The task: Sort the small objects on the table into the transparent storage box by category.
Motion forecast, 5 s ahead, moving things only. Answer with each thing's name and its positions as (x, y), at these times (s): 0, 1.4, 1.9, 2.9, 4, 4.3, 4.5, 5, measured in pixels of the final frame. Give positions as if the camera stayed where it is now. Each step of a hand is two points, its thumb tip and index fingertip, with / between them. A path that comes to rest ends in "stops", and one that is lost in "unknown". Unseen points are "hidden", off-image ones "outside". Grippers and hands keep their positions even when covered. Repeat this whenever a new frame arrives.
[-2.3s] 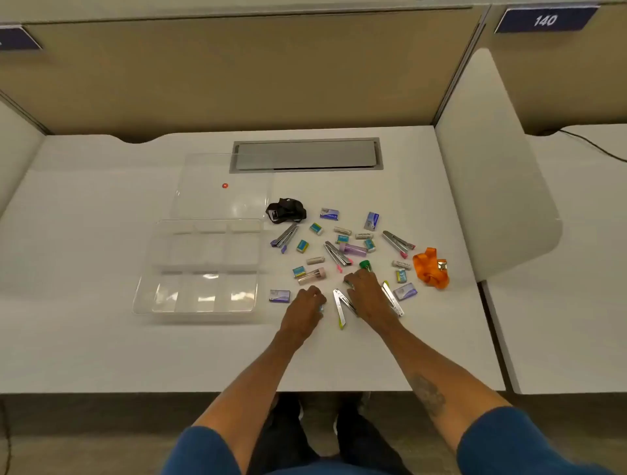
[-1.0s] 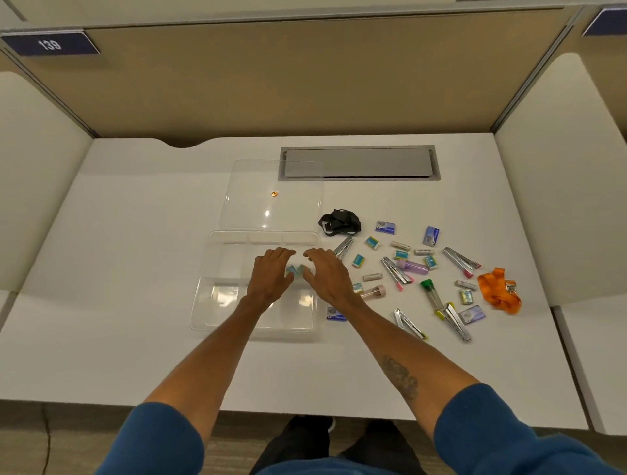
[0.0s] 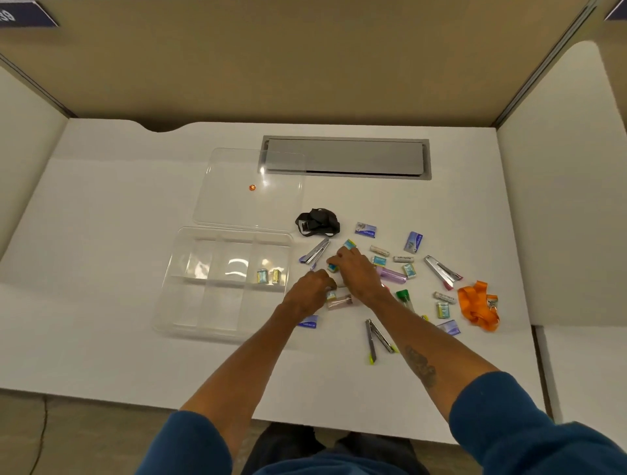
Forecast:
small teal and yellow box: (330, 294) hidden (260, 252) stops
small teal and yellow box: (332, 266) hidden (277, 253) stops
small teal and yellow box: (350, 245) hidden (353, 249) (283, 246) (270, 264) stops
small teal and yellow box: (378, 261) (378, 261) (377, 260) (298, 247) (283, 265) stops
left hand: (329, 291)/(335, 283) (284, 252)/(288, 240) (340, 246)/(356, 234) (288, 248)/(280, 237) (381, 269)/(382, 259) (413, 278)/(415, 267) (419, 279)/(421, 265) (414, 277)/(420, 264)
right hand: (343, 271)/(329, 255) (334, 243)/(334, 237) (374, 260)/(387, 257) (292, 254)/(298, 236) (425, 286)/(427, 279) (449, 308)/(458, 306) (446, 310)/(455, 310) (442, 310)/(450, 307)

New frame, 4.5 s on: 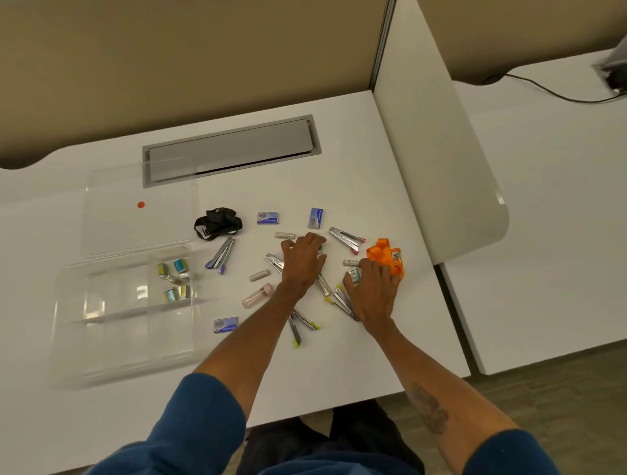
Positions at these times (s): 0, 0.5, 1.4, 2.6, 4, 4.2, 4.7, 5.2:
small teal and yellow box: (320, 249) (320, 248) (175, 270) (170, 281) stops
small teal and yellow box: (354, 275) (352, 274) (192, 272) (175, 273) stops
white battery: (260, 275) (260, 275) (260, 275) (260, 275) (183, 302) (177, 329) (176, 336) (175, 342)
white battery: (285, 235) (285, 235) (285, 235) (285, 235) (199, 263) (181, 301) (182, 314) (182, 325)
left hand: (322, 252)/(323, 238) (318, 252)/(322, 238) (167, 284)/(160, 273) (246, 275)/(250, 263) (171, 313)/(172, 304) (158, 338)/(163, 329) (159, 337)/(161, 337) (238, 276)/(239, 273)
right hand: (352, 274)/(362, 272) (349, 275)/(357, 270) (173, 282)/(182, 266) (296, 248)/(296, 241) (181, 273)/(185, 266) (165, 310)/(166, 301) (167, 321)/(170, 318) (307, 265)/(305, 260)

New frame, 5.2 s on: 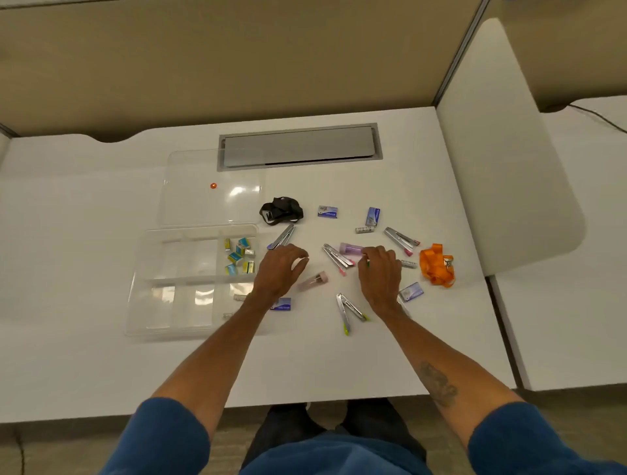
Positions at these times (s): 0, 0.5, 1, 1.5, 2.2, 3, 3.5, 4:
white battery: (364, 229) (368, 229) (367, 232) (291, 243) (231, 296) (239, 296) stops
white battery: (408, 263) (406, 262) (403, 258) (329, 239) (233, 290) (241, 290) stops
pink tube: (312, 282) (312, 282) (312, 282) (312, 282) (312, 282) (312, 282) (318, 279) (294, 258)
clear tube with green cap: (374, 275) (374, 275) (374, 275) (374, 275) (374, 275) (373, 272) (372, 270) (346, 252)
left hand: (305, 257)/(305, 255) (364, 229)/(365, 224) (364, 228)/(365, 225) (290, 246)/(290, 239) (226, 302)/(230, 296) (277, 268)/(279, 263) (316, 283)/(316, 269) (292, 263)/(294, 246)
right hand: (369, 257)/(365, 253) (415, 264)/(413, 260) (410, 262)/(411, 259) (329, 241)/(328, 238) (243, 288)/(242, 285) (334, 264)/(332, 258) (375, 279)/(380, 271) (344, 260)/(349, 247)

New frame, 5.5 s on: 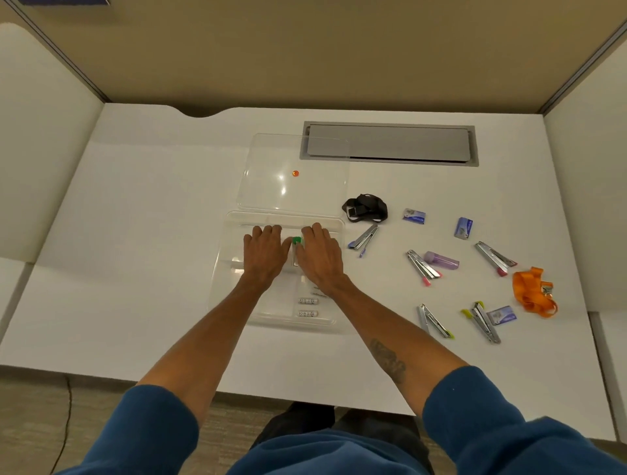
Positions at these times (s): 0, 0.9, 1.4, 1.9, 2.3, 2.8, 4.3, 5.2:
purple tube: (441, 261) (441, 261) (441, 264) (452, 250) (377, 214) (284, 239) hidden (285, 249)
pink-tipped metal stapler: (423, 267) (423, 267) (433, 272) (423, 267) (349, 221) (250, 232) (243, 242) (243, 242)
blue-tipped metal stapler: (363, 240) (363, 240) (363, 240) (363, 240) (363, 240) (363, 240) hidden (378, 238)
left hand: (289, 237)/(276, 232) (386, 262)/(384, 258) (420, 271)/(432, 254) (428, 267)/(420, 258) (355, 224)/(343, 219) (256, 232)/(247, 233) (325, 212)/(322, 207) (372, 251)/(373, 232)
right hand: (302, 240)/(305, 235) (453, 271)/(440, 247) (454, 270)/(450, 256) (449, 253)/(458, 244) (376, 217)/(385, 206) (283, 243)/(286, 231) (351, 233)/(349, 224) (427, 331)/(438, 317)

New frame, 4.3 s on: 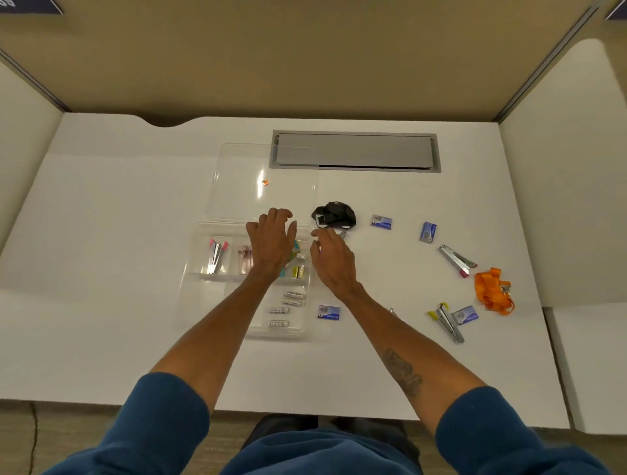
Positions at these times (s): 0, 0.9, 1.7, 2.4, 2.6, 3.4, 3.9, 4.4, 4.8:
blue-tipped metal stapler: hidden (347, 245) (256, 227) (227, 251) (225, 250) hidden hidden (218, 257) (218, 257)
green-tipped metal stapler: hidden (395, 323) (324, 241) (271, 234) (266, 233) (214, 246) (219, 256) (226, 256) (226, 256)
left hand: (292, 221)/(289, 216) (341, 258)/(342, 239) (262, 239)/(251, 220) (226, 258)/(221, 245) (225, 256)/(220, 252) (192, 253)/(198, 243) (201, 250)/(207, 244) (301, 245)/(306, 232) (412, 293)/(414, 280)
right hand: (318, 241)/(316, 233) (395, 335)/(405, 320) (319, 246)/(325, 242) (265, 237)/(269, 234) (260, 236)/(265, 233) (202, 244)/(220, 237) (228, 238)/(232, 233) (363, 249)/(362, 240) (458, 277)/(459, 262)

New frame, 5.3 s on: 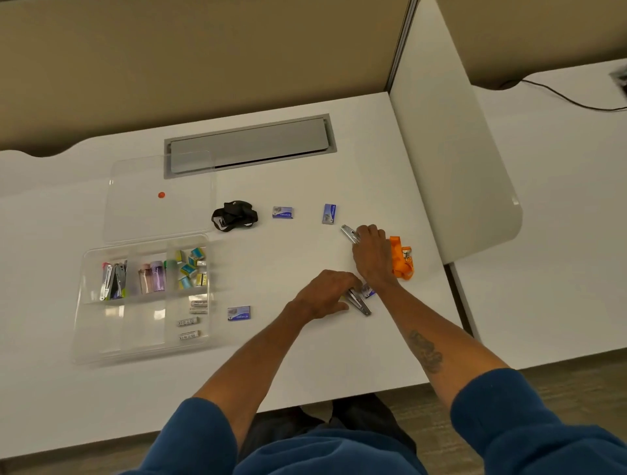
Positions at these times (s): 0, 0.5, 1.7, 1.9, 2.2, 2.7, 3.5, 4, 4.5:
yellow-tipped metal stapler: (357, 301) (332, 287) (92, 277) (97, 276) (100, 275) hidden hidden (105, 282) (105, 282)
red-tipped metal stapler: (352, 235) (347, 230) (150, 238) (144, 241) (128, 247) (101, 264) (106, 281) (114, 279) (114, 279)
left hand: (349, 306)/(357, 287) (330, 289)/(334, 279) (85, 284)/(87, 290) (90, 285)/(90, 290) (102, 285)/(90, 281) (80, 288)/(93, 288) (83, 286)/(87, 274) (196, 271)/(201, 263) (241, 321)/(252, 300)
right hand: (360, 241)/(361, 232) (344, 235)/(354, 235) (139, 244)/(149, 242) (132, 247)/(142, 245) (118, 253)/(126, 252) (94, 271)/(99, 261) (99, 277)/(83, 266) (229, 255)/(224, 241) (342, 287)/(359, 274)

